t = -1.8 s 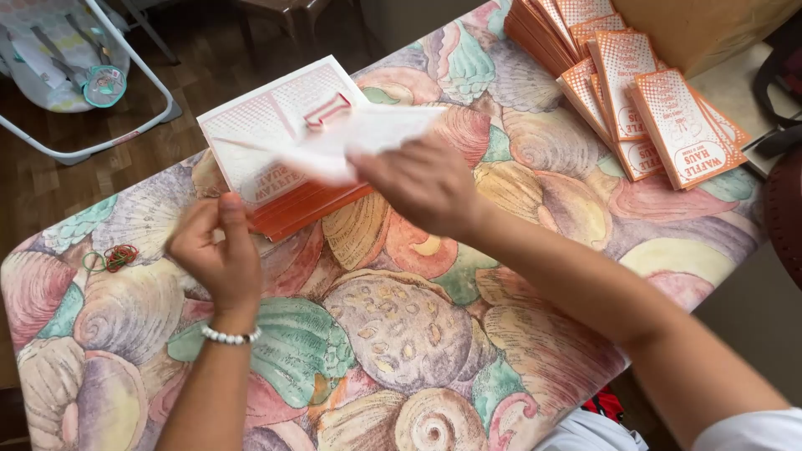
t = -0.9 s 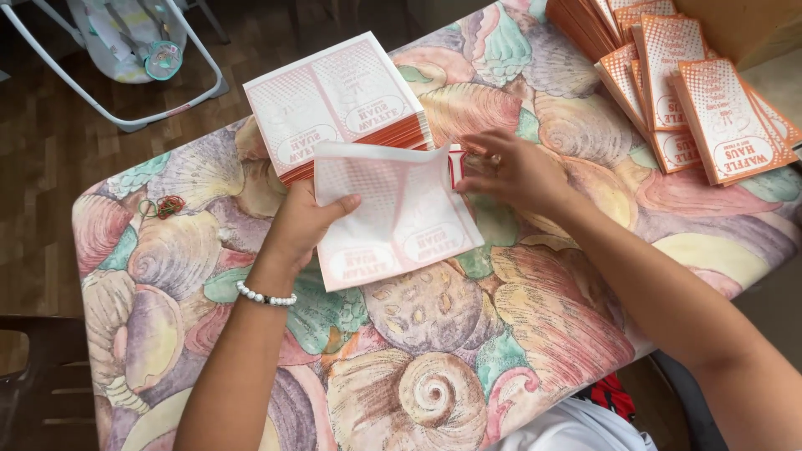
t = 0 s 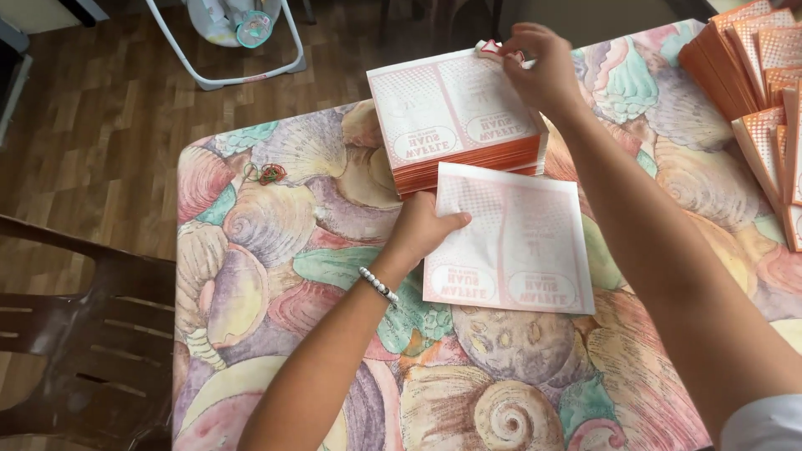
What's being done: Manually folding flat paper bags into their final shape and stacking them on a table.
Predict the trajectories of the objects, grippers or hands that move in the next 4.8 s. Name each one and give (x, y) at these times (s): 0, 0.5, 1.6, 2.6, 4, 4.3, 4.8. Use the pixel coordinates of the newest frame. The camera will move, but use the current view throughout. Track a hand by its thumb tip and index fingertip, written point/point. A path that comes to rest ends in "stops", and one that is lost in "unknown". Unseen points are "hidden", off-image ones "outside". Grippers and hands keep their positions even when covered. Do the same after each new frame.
small bunch of white and orange printed paper bag sheets: (506, 241) (548, 236) (585, 231) (566, 217) (566, 208) stops
left hand: (471, 217)/(465, 212) (509, 219)/(486, 204) (484, 193)/(467, 193) (470, 212)/(474, 200) (476, 207)/(490, 193) (482, 213)/(490, 194) (491, 217)/(493, 190)
right hand: (511, 57)/(498, 51) (629, 249)/(632, 176) (652, 215)/(658, 218) (632, 229)/(658, 201) (621, 231)/(629, 211) (627, 230)/(644, 205) (617, 230)/(636, 206)

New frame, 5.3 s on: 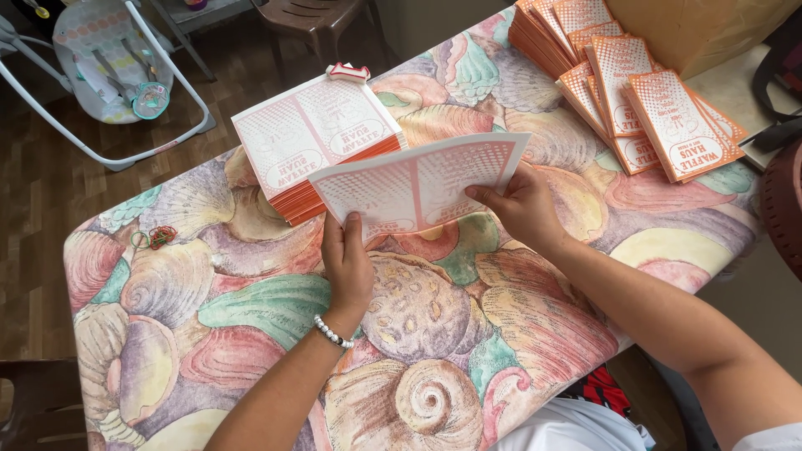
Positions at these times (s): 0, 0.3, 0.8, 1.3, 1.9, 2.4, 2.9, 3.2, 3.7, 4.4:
small bunch of white and orange printed paper bag sheets: (415, 190) (417, 191) (420, 195) (422, 191) (385, 194) (442, 271) (465, 305) (464, 301) (463, 300) (455, 296)
left hand: (350, 213)/(354, 195) (349, 213)/(356, 195) (354, 215)/(358, 196) (358, 217)/(363, 200) (359, 216)/(368, 200) (396, 279)/(415, 269) (377, 264)/(375, 249) (378, 268)/(382, 258) (376, 264)/(380, 263) (368, 259)/(383, 244)
right hand: (470, 194)/(476, 172) (470, 195)/(475, 174) (471, 195)/(478, 177) (467, 200)/(472, 180) (380, 176)/(388, 124) (428, 196)/(435, 197) (423, 246)/(422, 249) (424, 249)/(416, 247) (431, 243)/(420, 239) (451, 250)/(430, 245)

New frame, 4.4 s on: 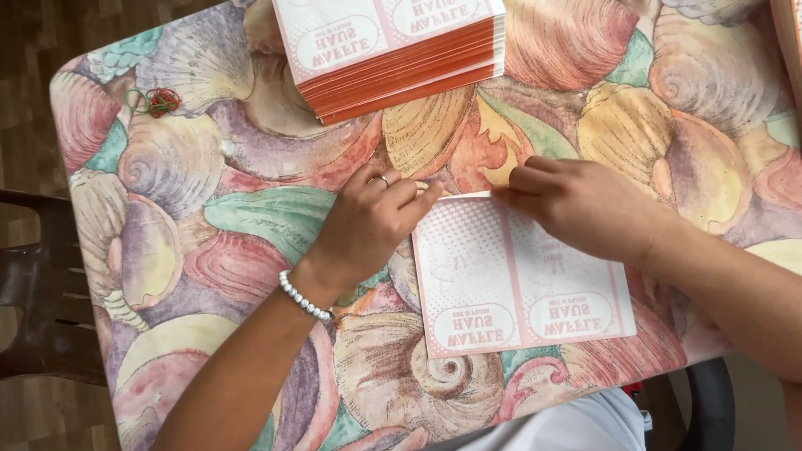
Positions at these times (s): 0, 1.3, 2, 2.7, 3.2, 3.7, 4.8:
left hand: (414, 196)/(440, 183) (427, 217)/(429, 210) (440, 240)/(460, 202) (454, 242)/(470, 202) (460, 236)/(492, 197) (464, 230)/(504, 190) (447, 237)/(469, 211)
right hand: (523, 207)/(498, 195) (525, 210)/(473, 195) (518, 214)/(502, 199) (544, 200)/(553, 211) (577, 200)/(586, 212) (631, 183)/(612, 179) (570, 205)/(567, 208)

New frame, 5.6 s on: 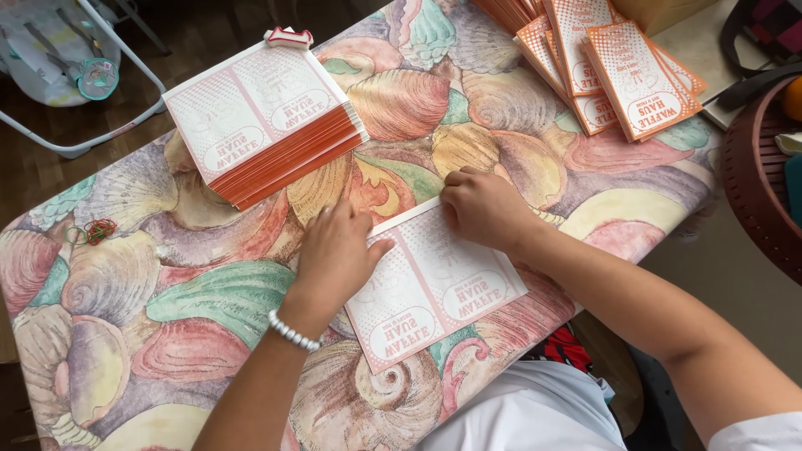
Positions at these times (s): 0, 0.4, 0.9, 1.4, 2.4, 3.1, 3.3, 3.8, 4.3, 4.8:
small bunch of white and orange printed paper bag sheets: (426, 281) (432, 285) (419, 206) (372, 221) (392, 281) (391, 284) (393, 284) stops
left hand: (387, 247)/(370, 234) (421, 246)/(405, 227) (371, 218)/(365, 233) (348, 220)/(353, 235) (331, 273)/(307, 247) (330, 273)/(307, 242) (333, 275)/(312, 245) (332, 274)/(310, 244) (326, 270)/(309, 222) (335, 275)/(328, 230)
right hand: (449, 208)/(456, 210) (452, 203)/(454, 206) (565, 57)/(551, 49) (289, 187)/(278, 159) (321, 235)/(317, 230) (327, 240)/(332, 243) (335, 237)/(341, 241) (339, 242)/(347, 246) (337, 243)/(339, 241) (388, 217)/(392, 219)

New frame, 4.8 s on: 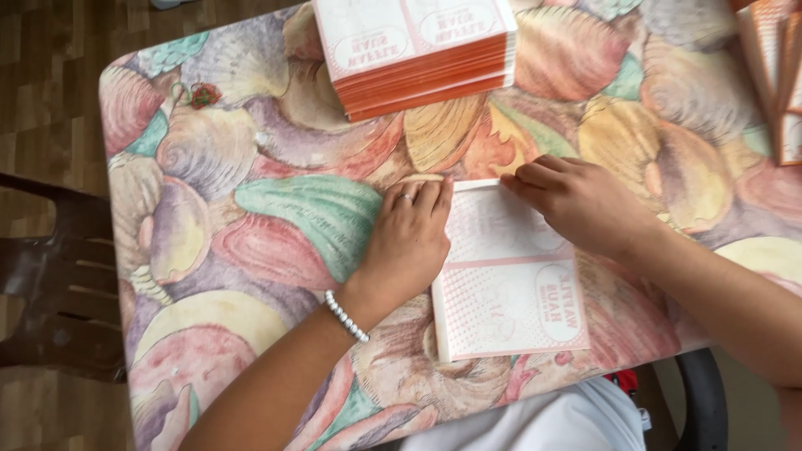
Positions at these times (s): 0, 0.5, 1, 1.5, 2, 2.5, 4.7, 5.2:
left hand: (439, 229)/(450, 179) (443, 231)/(450, 182) (442, 231)/(461, 182) (447, 227)/(473, 180) (451, 218)/(482, 182) (452, 215)/(483, 185) unknown
right hand: (526, 187)/(525, 190) (547, 189)/(551, 196) (543, 197)/(539, 196) (549, 201)/(529, 189) (555, 196)/(551, 192) (524, 193)/(514, 190) (455, 196)/(457, 194) (455, 197)/(461, 197)

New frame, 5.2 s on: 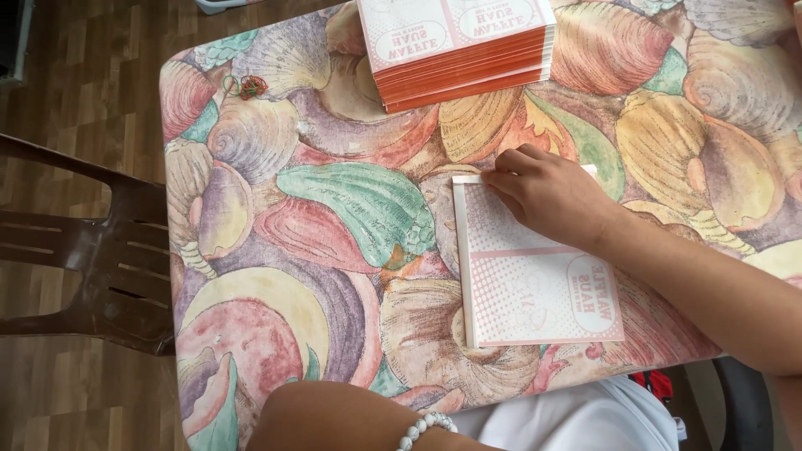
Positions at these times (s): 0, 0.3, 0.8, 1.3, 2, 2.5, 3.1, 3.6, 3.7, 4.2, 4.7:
small bunch of white and orange printed paper bag sheets: (535, 254) (535, 253) (539, 255) (542, 254) (598, 140) (596, 147) (570, 207) (574, 174) (583, 189) (594, 169) (597, 178)
right hand: (491, 185)/(497, 186) (490, 185)/(498, 187) (510, 196)/(512, 194) (583, 183)/(584, 186) (630, 152)/(630, 134) (639, 163)/(634, 141) (638, 182)/(627, 165) (593, 216)/(635, 83) (558, 225)/(581, 100) (572, 198)/(581, 160) (559, 203)/(566, 177)

